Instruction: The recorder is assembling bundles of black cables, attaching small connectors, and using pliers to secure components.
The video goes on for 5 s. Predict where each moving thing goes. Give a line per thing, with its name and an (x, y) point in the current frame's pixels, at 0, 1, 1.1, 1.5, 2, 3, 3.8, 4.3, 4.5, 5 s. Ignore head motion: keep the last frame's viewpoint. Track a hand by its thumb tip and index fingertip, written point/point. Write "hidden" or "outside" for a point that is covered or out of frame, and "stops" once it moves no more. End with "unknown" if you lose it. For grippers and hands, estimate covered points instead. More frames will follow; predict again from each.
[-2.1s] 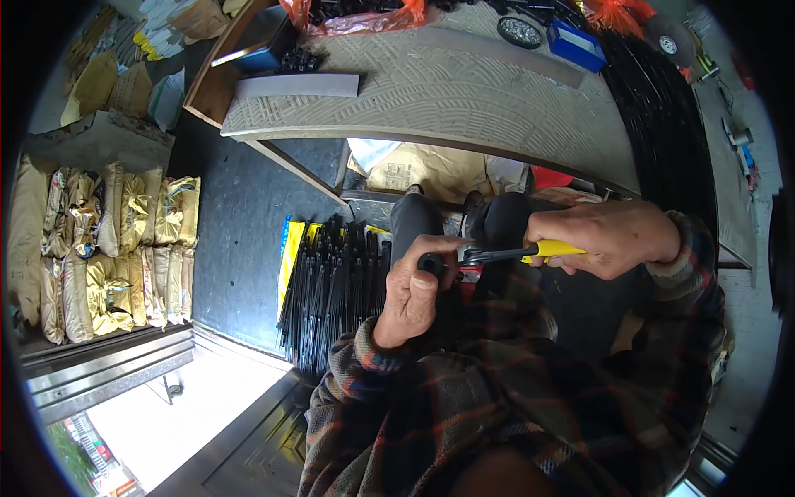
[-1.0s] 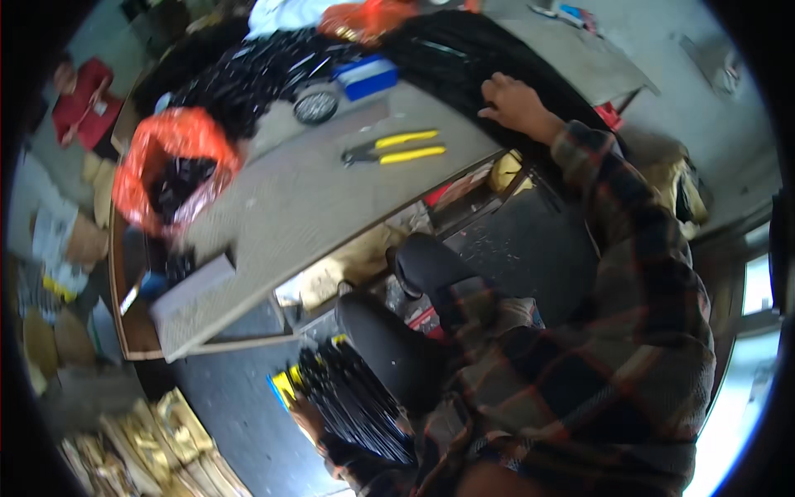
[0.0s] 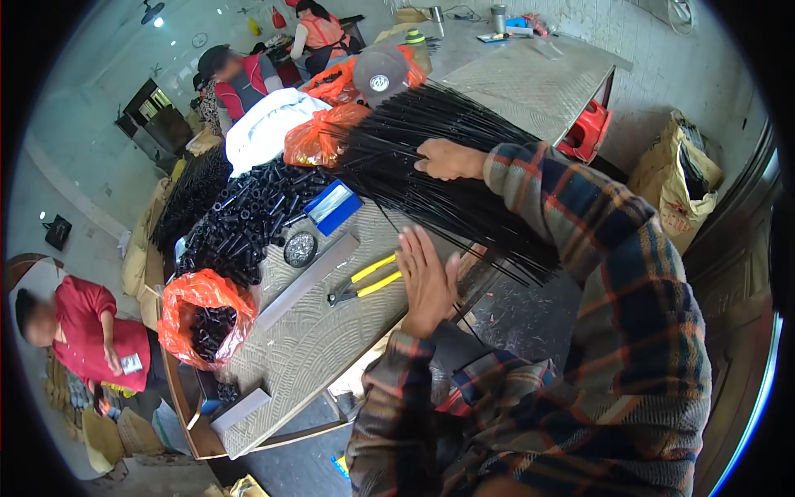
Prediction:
bundle of thin black ribs: (429, 162) (422, 169) (422, 158) (412, 109) (294, 155) (226, 307) (261, 338) (291, 379) (275, 401) (288, 371)
left hand: (461, 261)/(426, 230) (451, 226)/(416, 209) (461, 236)/(422, 212) (483, 254)/(460, 229) (425, 352)/(425, 334) (220, 300)/(242, 291) (242, 326)/(239, 308) (264, 378)/(229, 362) (267, 374)/(259, 361) (274, 308)/(273, 287)
right hand: (420, 166)/(431, 170) (414, 184)/(423, 190) (407, 181)/(420, 186) (348, 83)/(362, 97) (303, 180)/(302, 168) (284, 315)/(264, 294) (294, 337)/(297, 337) (318, 395)/(318, 399) (344, 422)/(339, 429) (354, 400)/(351, 403)

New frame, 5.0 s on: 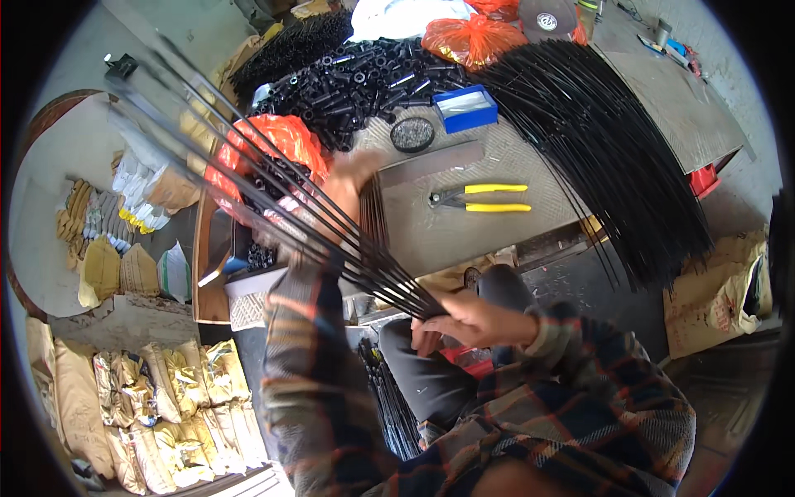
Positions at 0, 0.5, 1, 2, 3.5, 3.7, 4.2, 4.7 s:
bundle of thin black ribs: (360, 255) (400, 269) (404, 249) (408, 250) (401, 247) (399, 247) (410, 252) (404, 254)
left hand: (367, 180)/(376, 157) (416, 306)/(406, 241) (409, 274)/(417, 237) (422, 298)/(419, 232) (421, 293)/(413, 243) (429, 283)/(422, 234) (430, 282)/(414, 224) (428, 282)/(407, 228)
right hand: (431, 319)/(420, 320) (424, 317)/(417, 315) (445, 169)/(431, 169) (484, 88)/(485, 91) (407, 282)/(407, 272) (435, 259)/(428, 241) (408, 148)/(410, 149) (407, 154)/(407, 155)

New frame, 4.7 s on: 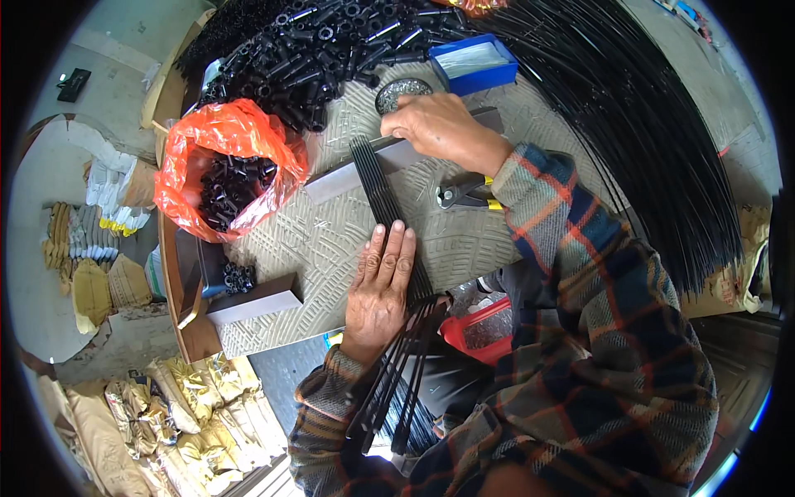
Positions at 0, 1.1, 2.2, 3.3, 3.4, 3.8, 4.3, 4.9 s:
bundle of thin black ribs: (407, 267) (412, 270) (414, 265) (413, 273) (413, 273) (415, 271) (417, 270) (419, 279)
thin silver wire: hidden hidden hidden hidden hidden hidden (467, 56) (384, 145)
left hand: (440, 297)/(408, 234) (436, 296)/(410, 235) (445, 301)/(415, 233) (442, 304)/(411, 234) (446, 307)/(412, 233) (445, 306)/(414, 233) (452, 315)/(421, 237) (454, 314)/(419, 247)
right hand: (396, 132)/(395, 133) (398, 129)/(397, 134) (389, 132)/(384, 128) (401, 125)/(408, 130) (397, 128)/(405, 132) (398, 122)/(405, 121) (480, 51)/(480, 53) (405, 130)/(399, 134)

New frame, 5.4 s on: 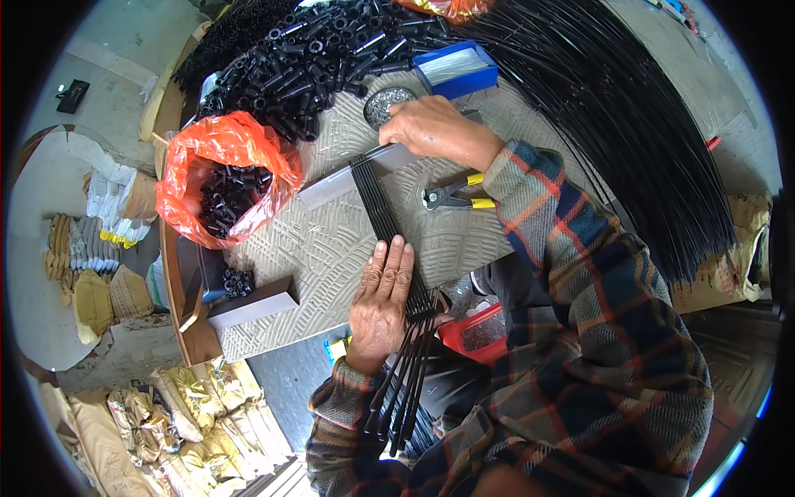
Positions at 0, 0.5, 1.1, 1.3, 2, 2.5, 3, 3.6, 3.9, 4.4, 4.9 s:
bundle of thin black ribs: (410, 280) (409, 279) (410, 267) (409, 264) (413, 321) (412, 357) (411, 363) (414, 369) (419, 322) (606, 399) (402, 304)
thin silver wire: hidden hidden hidden (442, 63) (452, 300) (405, 335) (402, 365) (393, 366) hidden hidden hidden
left hand: (446, 313)/(408, 249) (441, 317)/(405, 248) (437, 288)/(409, 236) (441, 290)/(408, 235) (437, 346)/(389, 256) (410, 341)/(409, 309) (421, 341)/(414, 309) (438, 364)/(407, 318) (449, 323)/(420, 264) (512, 348)/(497, 335) (410, 343)/(391, 320)
right hand: (395, 135)/(389, 141) (378, 141)/(373, 146) (456, 67)/(459, 67) (455, 54)/(459, 57) (490, 292)/(480, 288) (469, 305)/(421, 339) (457, 339)/(430, 358) (455, 366)/(401, 398) (431, 381)/(405, 385) unknown

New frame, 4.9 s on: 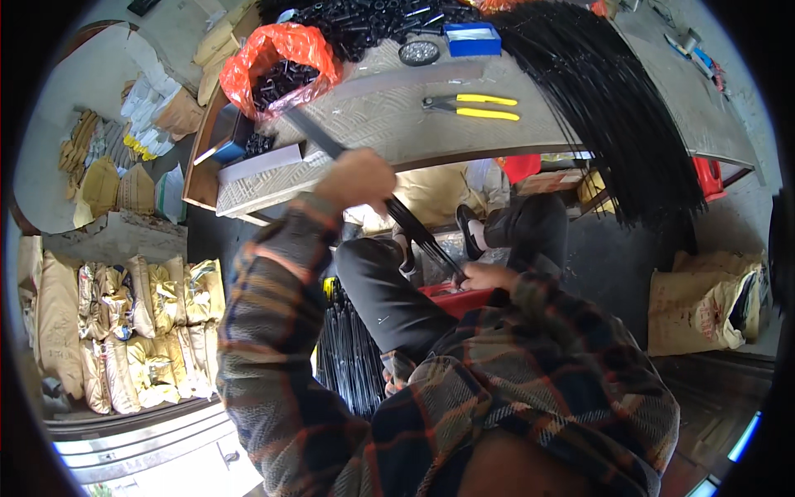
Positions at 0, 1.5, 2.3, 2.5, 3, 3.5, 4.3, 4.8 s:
bundle of thin black ribs: (385, 199) (413, 243) (406, 251) (412, 261) (447, 285) (456, 292) (458, 302) (456, 306)
thin silver wire: hidden hidden hidden hidden (429, 201) (456, 210) (453, 225) (453, 225)
thin silver wire: hidden (389, 205) (378, 212) (382, 213) (431, 194) (448, 205) (449, 220) (445, 222)
short black plastic connector: hidden hidden hidden hidden (421, 169) (432, 182) (424, 213) (429, 223)
long black plastic connector: hidden (360, 55) (392, 85) (404, 97) (444, 142) (448, 148) (423, 181) (429, 186)
left hand: (381, 217)/(372, 189) (403, 205)/(415, 206) (393, 210)/(406, 212) (397, 211)/(409, 214) (409, 206)/(426, 208) (431, 225)/(432, 218) (438, 238)/(422, 223) (439, 241)/(422, 228)
right hand: (464, 290)/(457, 286) (357, 52)/(365, 52) (317, 75)/(319, 74) (319, 69)/(321, 63) (425, 163)/(422, 157) (426, 170)/(418, 168) (409, 212)/(414, 200) (414, 221)/(418, 205)

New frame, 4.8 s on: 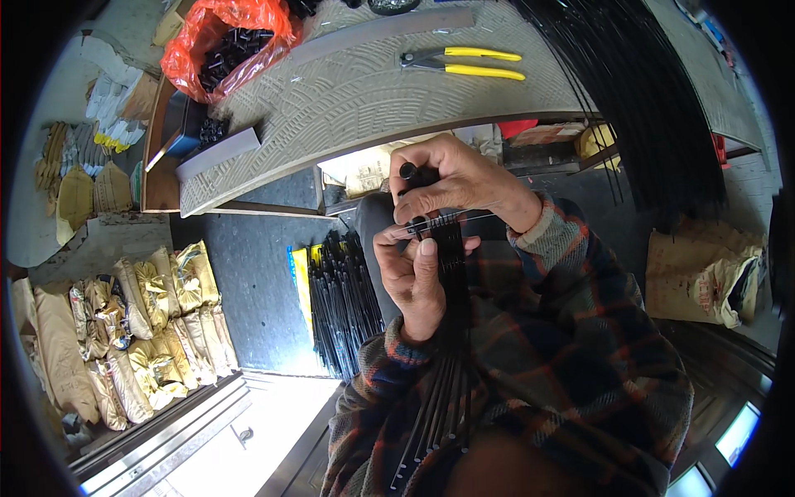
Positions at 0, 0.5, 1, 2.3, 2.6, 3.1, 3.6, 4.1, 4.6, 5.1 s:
bundle of thin black ribs: (453, 323) (442, 320) (447, 316) (446, 318) (448, 321) (447, 334) (448, 336) (446, 334) stops
thin silver wire: (447, 222) (421, 219) (407, 219) (396, 227) (392, 229) (430, 216) (426, 224) (414, 224) (408, 224) (398, 229)
thin silver wire: (437, 220) (418, 210) (404, 213) (399, 219) (391, 223) (434, 209) (428, 218) (414, 219) (407, 219) (397, 224)
short black plastic connector: (417, 224) (387, 214) (385, 215) (361, 229) (361, 233) (404, 215) hidden hidden hidden hidden
long black plastic connector: (415, 175) (503, 194) (482, 204) (428, 235) (423, 237) (476, 154) (387, 189) (385, 194) (378, 195) (363, 200)
left hand: (431, 244)/(408, 227) (404, 240)/(386, 221) (406, 239)/(384, 222) (377, 251)/(372, 232) (370, 254)/(368, 233) (406, 238)/(403, 204) (413, 238)/(405, 210) (406, 237)/(396, 206) (404, 233)/(394, 203) (392, 238)/(386, 214)
right hand: (398, 224)/(402, 200) (503, 166)/(477, 190) (447, 198)/(427, 194) (400, 257)/(403, 244) (396, 257)/(400, 244) (529, 104)/(453, 106) (383, 203)/(341, 163) (386, 207)/(333, 164) (388, 205)/(328, 167) (374, 231)/(326, 154)

